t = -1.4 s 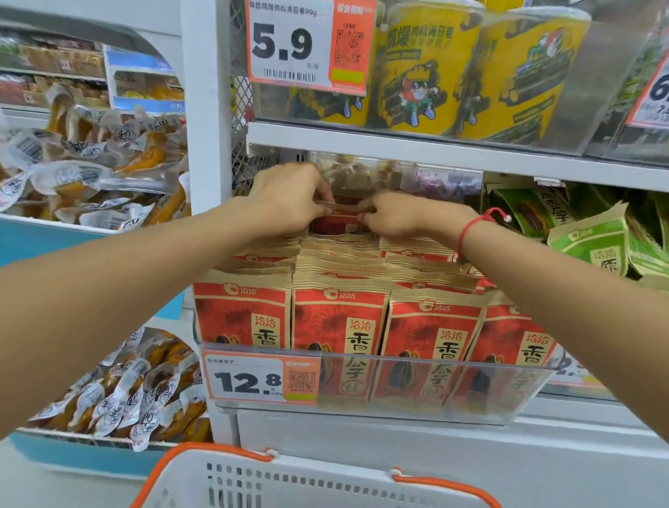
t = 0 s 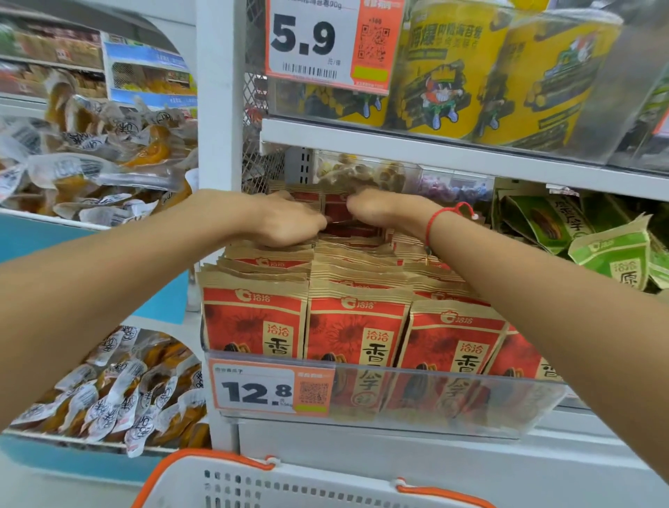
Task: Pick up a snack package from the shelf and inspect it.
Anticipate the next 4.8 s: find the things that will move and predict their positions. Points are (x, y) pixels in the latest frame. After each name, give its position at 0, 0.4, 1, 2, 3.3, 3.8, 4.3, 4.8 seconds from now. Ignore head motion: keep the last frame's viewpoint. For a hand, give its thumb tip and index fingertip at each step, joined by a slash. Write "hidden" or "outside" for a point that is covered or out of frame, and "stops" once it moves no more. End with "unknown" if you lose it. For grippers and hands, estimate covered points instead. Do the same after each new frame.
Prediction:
red sunflower seed packet: hidden hidden (343, 229) (364, 249) (383, 292) (368, 259) (363, 200) (336, 158)

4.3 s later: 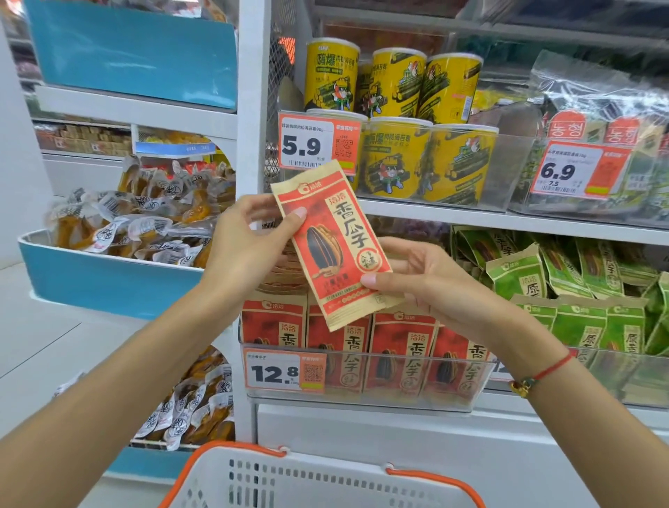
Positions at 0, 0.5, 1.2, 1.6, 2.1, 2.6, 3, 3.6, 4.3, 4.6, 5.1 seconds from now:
red sunflower seed packet: (334, 246) (319, 224) (353, 268) (340, 266) (331, 246) (338, 233) (341, 200) (340, 234) (339, 242) stops
left hand: (301, 205)/(284, 195) (324, 208)/(345, 220) (336, 253)/(357, 259) (324, 247)/(345, 249) (324, 224)/(340, 234) (327, 235)/(325, 216) (339, 213)/(322, 186) (335, 245)/(327, 228) (325, 241)/(328, 235) (328, 241)/(316, 240) (330, 234)/(327, 226)
right hand: (361, 284)/(346, 249) (322, 285)/(325, 224) (387, 229)/(376, 238) (358, 252)/(370, 225) (344, 252)/(344, 228) (363, 251)/(331, 237) (386, 220)/(366, 207) (362, 241)/(349, 231) (347, 256)/(349, 252) (347, 241)/(351, 242) (348, 243)/(353, 240)

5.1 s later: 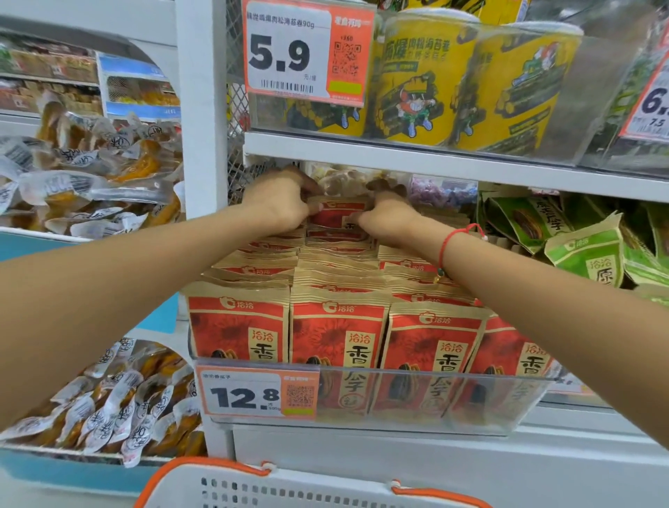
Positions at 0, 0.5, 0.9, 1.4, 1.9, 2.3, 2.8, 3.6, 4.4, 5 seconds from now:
red sunflower seed packet: (429, 361) (429, 361) (429, 361) (429, 361) (429, 361) (429, 361) (422, 363) (451, 275) (412, 401) (407, 406)
left hand: (325, 200)/(321, 190) (321, 210)/(320, 207) (325, 205)/(329, 197) (312, 220)/(317, 213) (323, 209)/(336, 204) (385, 266)/(402, 263) (391, 298)/(419, 285) (432, 191)/(448, 180) (414, 422)/(412, 372) (403, 426)/(389, 364)
right hand: (348, 213)/(355, 208) (348, 214)/(342, 206) (348, 227)/(348, 230) (350, 228)/(350, 213) (356, 233)/(346, 219) (430, 287)/(403, 278) (459, 312)/(447, 312) (491, 334)/(472, 246) (438, 374)/(415, 359) (459, 346)/(409, 400)

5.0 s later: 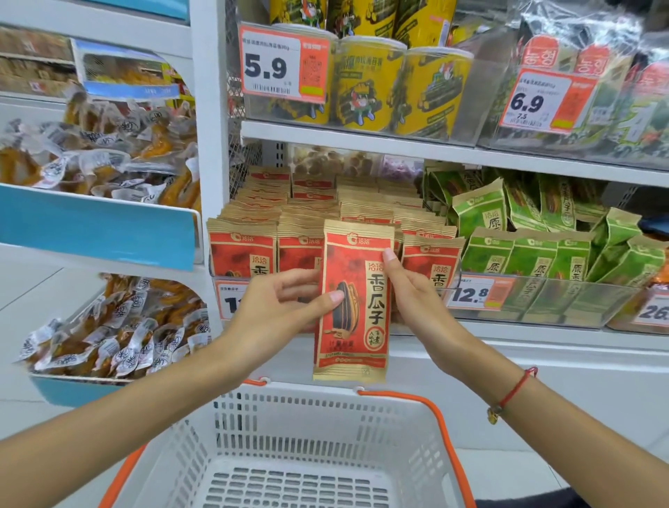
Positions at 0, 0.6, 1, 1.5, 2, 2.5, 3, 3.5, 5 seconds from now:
red sunflower seed packet: (353, 301) (336, 241) (340, 282) (351, 294) (329, 255) (367, 257) (404, 204) (381, 252) (370, 273)
left hand: (341, 291)/(337, 266) (315, 251)/(291, 220) (324, 249)/(350, 239) (328, 264)/(349, 244) (319, 240)/(327, 212) (360, 274)/(372, 225) (371, 196)/(370, 174) (358, 238)/(354, 218) (341, 225)/(345, 222)
right hand: (377, 254)/(348, 286) (348, 297)/(347, 243) (344, 287)/(345, 241) (383, 243)/(379, 261) (329, 278)/(341, 235) (358, 273)/(361, 241) (417, 212)/(406, 187) (402, 226)/(405, 200) (379, 193)/(379, 199)

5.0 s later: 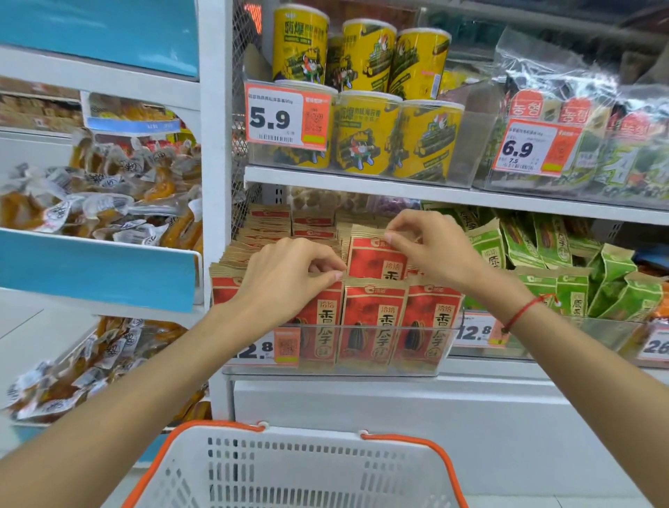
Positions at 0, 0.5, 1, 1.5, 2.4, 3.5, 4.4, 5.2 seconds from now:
red sunflower seed packet: (376, 262) (415, 205) (434, 287) (409, 401) (382, 426) (358, 438) (372, 412) (427, 206)
left hand: (344, 268)/(348, 265) (371, 246)/(354, 199) (405, 289)/(404, 267) (389, 395)/(382, 374) (367, 407)/(359, 395) (373, 387)/(384, 375) (367, 368)/(382, 352) (383, 234)/(386, 205)
right hand: (380, 235)/(380, 241) (445, 154)/(439, 155) (451, 194)/(460, 185) (409, 327)/(398, 326) (385, 395)/(389, 373) (339, 481)/(353, 366) (359, 424)/(380, 338) (433, 225)/(412, 202)

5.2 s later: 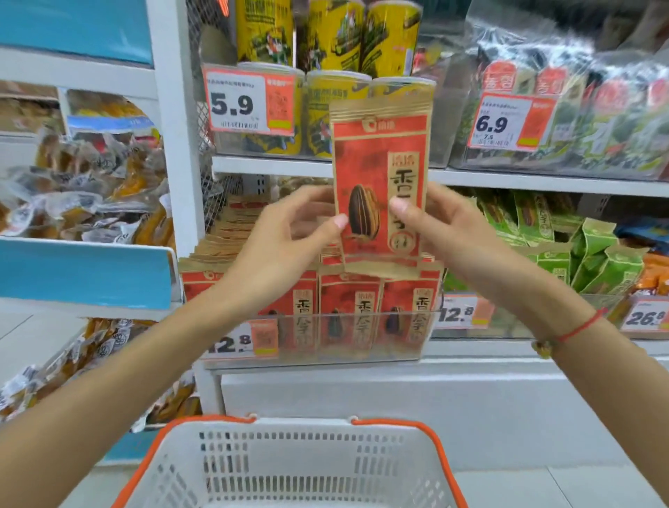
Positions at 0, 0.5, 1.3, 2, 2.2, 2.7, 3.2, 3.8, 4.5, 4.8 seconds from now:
red sunflower seed packet: (380, 186) (357, 187) (351, 251) (344, 256) (344, 256) (344, 256) hidden hidden hidden hidden
red sunflower seed packet: hidden hidden hidden hidden (346, 247) (362, 212) (363, 179) (356, 390) (336, 416) (334, 412)
left hand: (346, 219)/(350, 189) (331, 211)/(324, 189) (340, 232)/(342, 220) (328, 245)/(331, 250) (328, 246)/(330, 248) (327, 243)/(327, 244) (360, 191)/(355, 163) (345, 369)/(351, 347) (318, 379)/(329, 370) (316, 377)/(324, 372)
right hand: (395, 207)/(375, 185) (367, 199)/(355, 184) (362, 240)/(358, 235) (354, 235)/(351, 234) (351, 253)/(355, 253) (385, 176)/(385, 181) (392, 128)/(410, 100) (364, 305)/(361, 352) (331, 384)/(334, 367) (341, 460)/(335, 363)

